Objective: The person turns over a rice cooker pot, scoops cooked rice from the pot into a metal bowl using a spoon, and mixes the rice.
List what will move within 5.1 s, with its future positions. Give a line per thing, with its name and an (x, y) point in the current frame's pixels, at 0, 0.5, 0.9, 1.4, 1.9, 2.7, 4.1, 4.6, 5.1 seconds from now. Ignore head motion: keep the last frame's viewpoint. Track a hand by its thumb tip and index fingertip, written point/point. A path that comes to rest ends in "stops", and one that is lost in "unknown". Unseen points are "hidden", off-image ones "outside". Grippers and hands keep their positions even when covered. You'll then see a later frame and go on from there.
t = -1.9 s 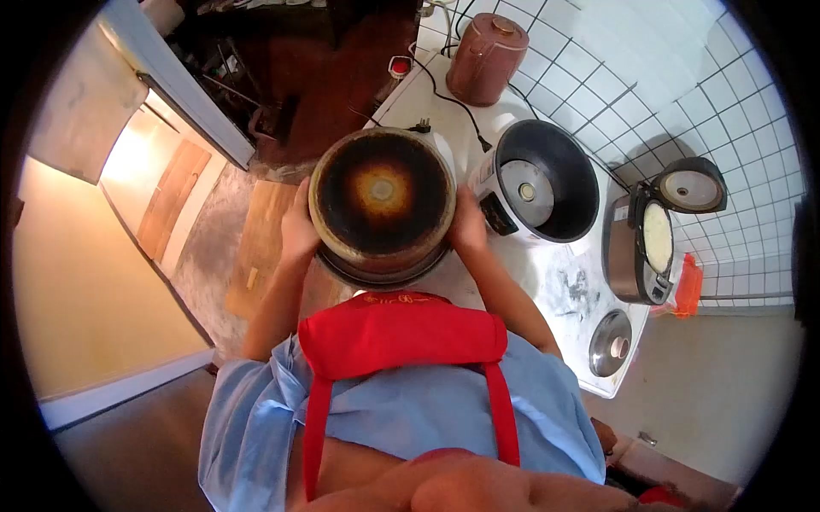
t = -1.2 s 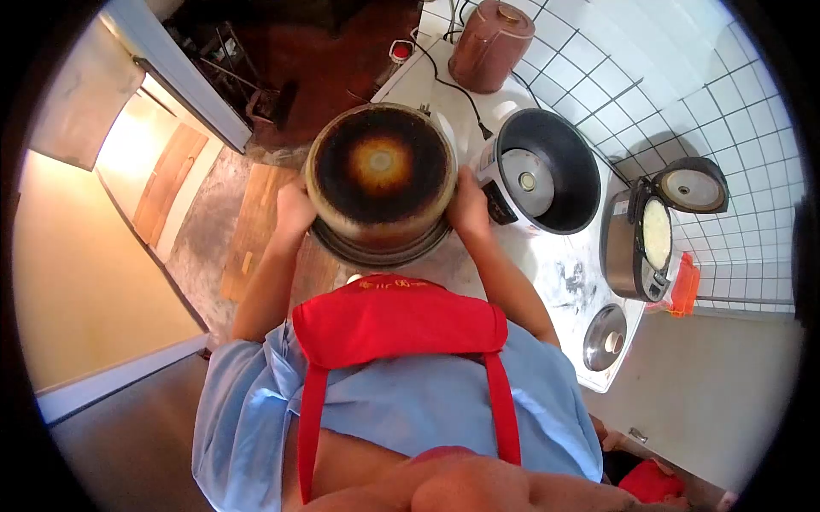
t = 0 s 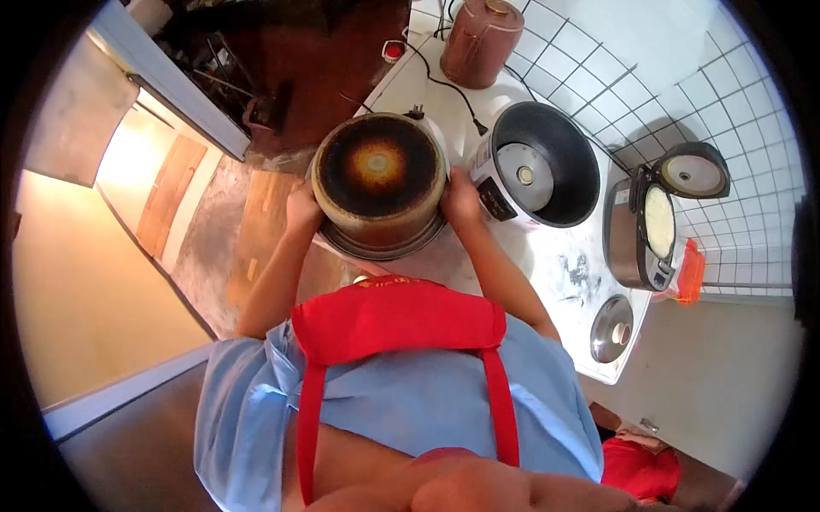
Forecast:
black rice cooker inner pot: (379, 179) (379, 177) (379, 174) (379, 177) (377, 171) (380, 170) (430, 224) (483, 302) (476, 296)
white plastic rice spoon: (438, 138) (479, 135) (494, 132) (484, 135) (500, 126) (496, 117) (408, 55) (431, 183) (409, 207)
left hand: (328, 192)/(323, 180) (303, 158)/(320, 143) (290, 164)/(314, 144) (300, 170)/(317, 150) (292, 166)/(312, 143) (291, 166)/(310, 137) (344, 268)/(384, 249) (444, 353)/(451, 341) (455, 351)/(463, 355)
right hand: (448, 179)/(448, 175) (452, 159)/(446, 158) (458, 158)/(453, 154) (450, 160)/(447, 157) (463, 151)/(456, 148) (461, 145)/(456, 145) (440, 103)/(435, 96) (466, 213)/(462, 203) (434, 231)/(434, 219)

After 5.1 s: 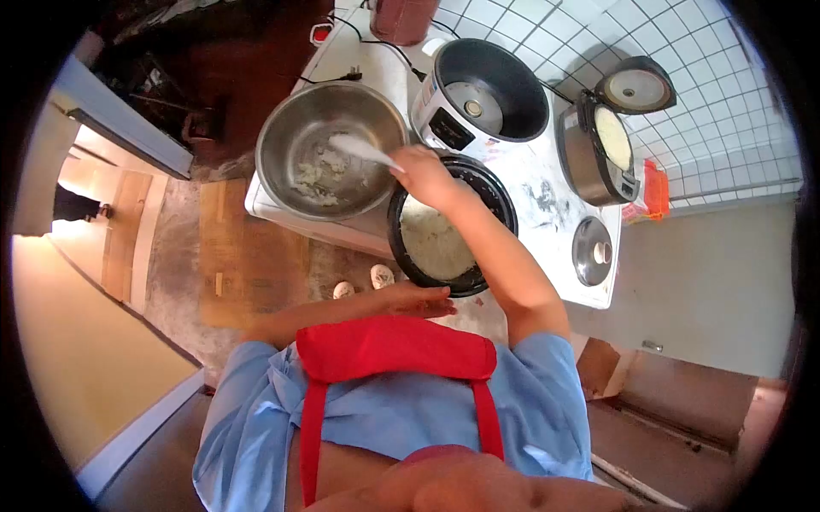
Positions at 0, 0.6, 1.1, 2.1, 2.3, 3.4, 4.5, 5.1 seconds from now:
black rice cooker inner pot: (452, 227) (454, 231) (462, 227) (466, 219) (465, 217) (463, 218) (459, 230) (468, 233)
white plastic rice spoon: (365, 151) (478, 228) (468, 219) (452, 214) (446, 218) (446, 229) (442, 157) (498, 216)
left hand: (445, 290)/(453, 296) (409, 246)/(405, 232) (424, 187)/(420, 176) (422, 189)/(416, 177) (417, 189)/(413, 178) (418, 187)/(416, 178) (415, 189)/(408, 186) (430, 203)/(424, 192)
right hand: (394, 170)/(392, 158) (496, 238)/(495, 238) (487, 234)/(486, 237) (455, 234)/(454, 235) (452, 234)/(451, 234) (462, 242)/(460, 240) (471, 178)/(463, 160) (517, 235)/(514, 237)

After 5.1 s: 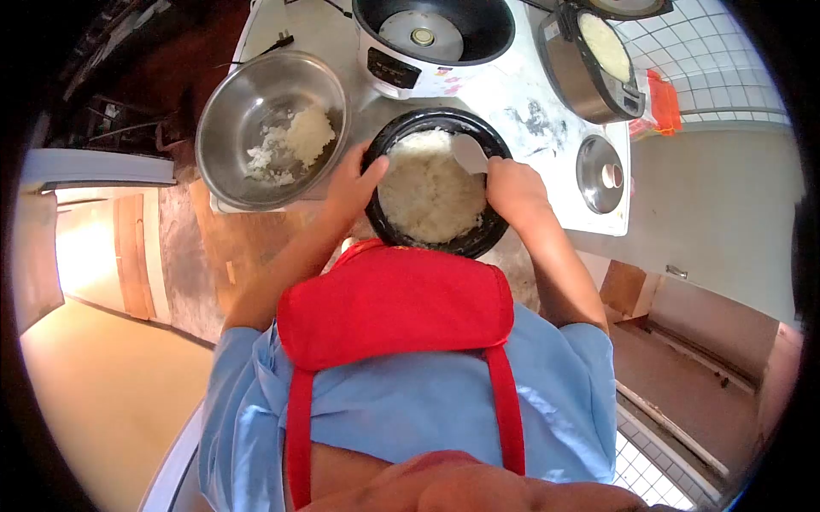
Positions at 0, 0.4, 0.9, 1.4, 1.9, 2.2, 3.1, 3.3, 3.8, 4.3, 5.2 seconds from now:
black rice cooker inner pot: (437, 183) (438, 175) (437, 166) (437, 160) (442, 163) (445, 164) (444, 157) (446, 156) (449, 157) (453, 157) (445, 160)
white plastic rice spoon: (471, 156) (462, 157) (441, 157) (430, 158) (420, 156) (419, 157) (416, 170) (424, 178) (432, 194) (423, 189) (409, 167)
left hand: (382, 160)/(376, 147) (393, 133)/(393, 119) (395, 135)/(391, 120) (395, 132)/(392, 117) (393, 132)/(389, 120) stops
right hand: (498, 176)/(496, 177) (485, 170)/(483, 172) (455, 167)/(461, 173) (450, 161)/(452, 164) (444, 183)/(439, 178) (446, 187)/(443, 175) (446, 203)/(442, 177) (451, 216)/(449, 189) (462, 233)/(456, 200) (452, 224)/(447, 195) (441, 194)/(439, 189)

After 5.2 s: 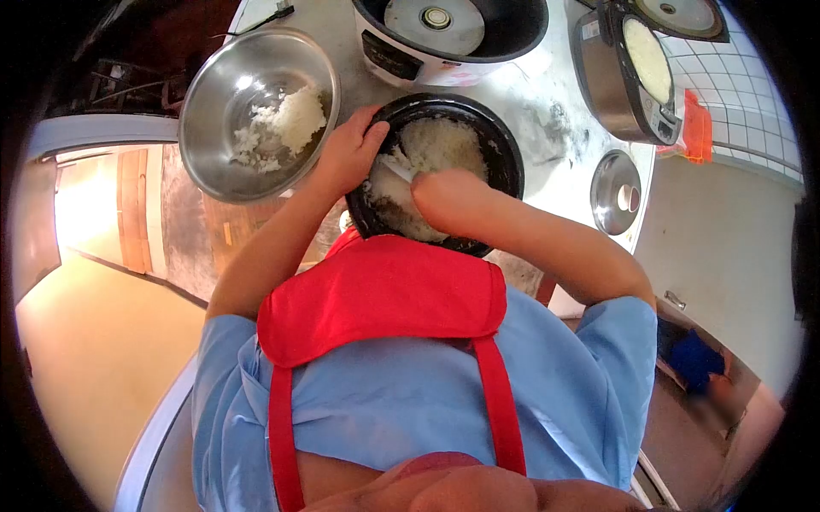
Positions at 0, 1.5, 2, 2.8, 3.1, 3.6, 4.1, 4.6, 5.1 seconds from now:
black rice cooker inner pot: (436, 175) (436, 185) (431, 189) (425, 193) stops
white plastic rice spoon: (400, 170) (419, 205) (445, 183) (270, 107) (407, 140) (455, 162) stops
left hand: (383, 124)/(378, 109) (384, 125)/(377, 109) (368, 118)/(377, 111) (310, 200)/(316, 186) (273, 225)/(282, 213) (95, 289)/(63, 287) (67, 346)/(57, 349) (72, 388)/(69, 393) (77, 405)/(76, 412)
right hand: (431, 206)/(431, 198) (441, 211)/(452, 218) (467, 186)/(480, 195) (308, 124)/(304, 108) (437, 177)/(429, 150) (471, 199)/(470, 171) stops

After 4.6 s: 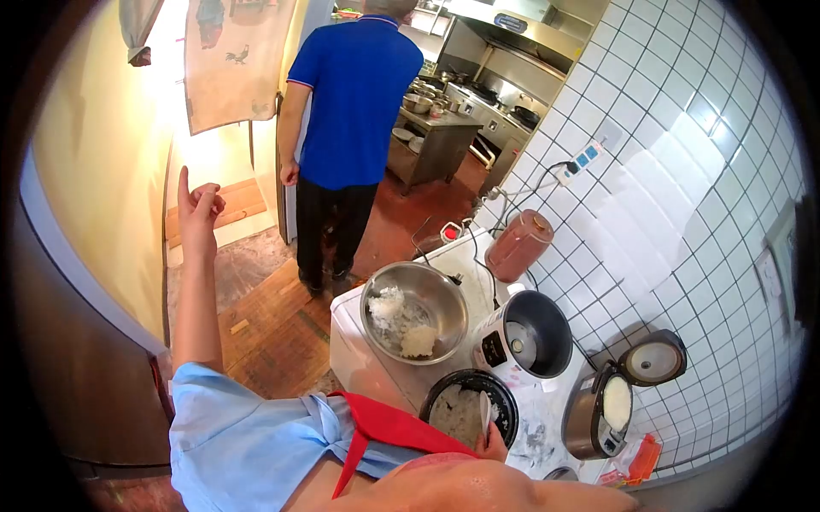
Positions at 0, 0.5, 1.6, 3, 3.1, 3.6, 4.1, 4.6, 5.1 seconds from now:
black rice cooker inner pot: (469, 413) (469, 413) (469, 413) (469, 413) (469, 413) (475, 429) (473, 432) (469, 427) (469, 424)
white plastic rice spoon: (486, 413) (484, 413) (482, 415) (484, 412) (486, 417) (496, 428) (478, 446) (471, 452) (463, 453)
left hand: (213, 186)/(190, 169) (193, 184)/(168, 170) (162, 181)/(137, 175) (366, 370)/(373, 357) (398, 414)/(408, 394) (458, 387)/(475, 374) (461, 400)/(474, 380) (449, 398)/(455, 383) (450, 397)/(457, 382)
right hand: (480, 436)/(490, 421) (480, 435)/(490, 422) (478, 436)/(489, 422) (480, 434)/(492, 419) (481, 435)/(492, 421) (494, 452)/(500, 442) (495, 454)/(494, 455) (493, 450)/(491, 450) (480, 451)/(480, 451)

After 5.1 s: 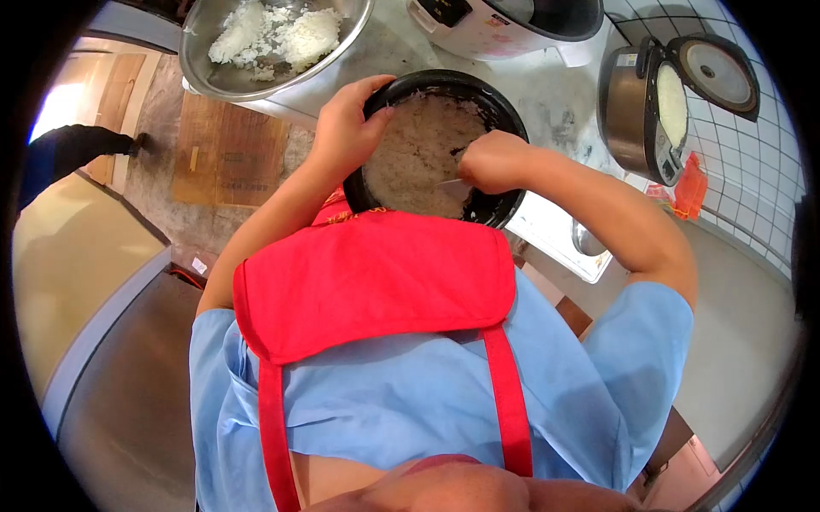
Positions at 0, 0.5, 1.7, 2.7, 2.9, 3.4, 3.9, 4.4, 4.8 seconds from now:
black rice cooker inner pot: (434, 154) (436, 158) (436, 163) (423, 147) (419, 147) (411, 142) (421, 136) stops
white plastic rice spoon: (455, 187) (445, 194) (428, 202) (453, 138) (427, 52) outside (455, 127) (438, 120) (426, 122)
left hand: (387, 109)/(388, 78) (391, 108)/(393, 79) (394, 110)/(396, 81) (372, 90)/(369, 62) (364, 88)/(356, 60) (374, 115)/(378, 97) (369, 92)/(371, 58) (369, 78)/(377, 52) (370, 79)/(377, 54)
right hand: (480, 180)/(481, 178) (464, 194)/(465, 191) (443, 209)/(440, 212) (461, 147)/(453, 151) (439, 64)/(431, 74) outside (487, 160)/(486, 157) (453, 141)/(452, 146) (435, 137)/(438, 144)

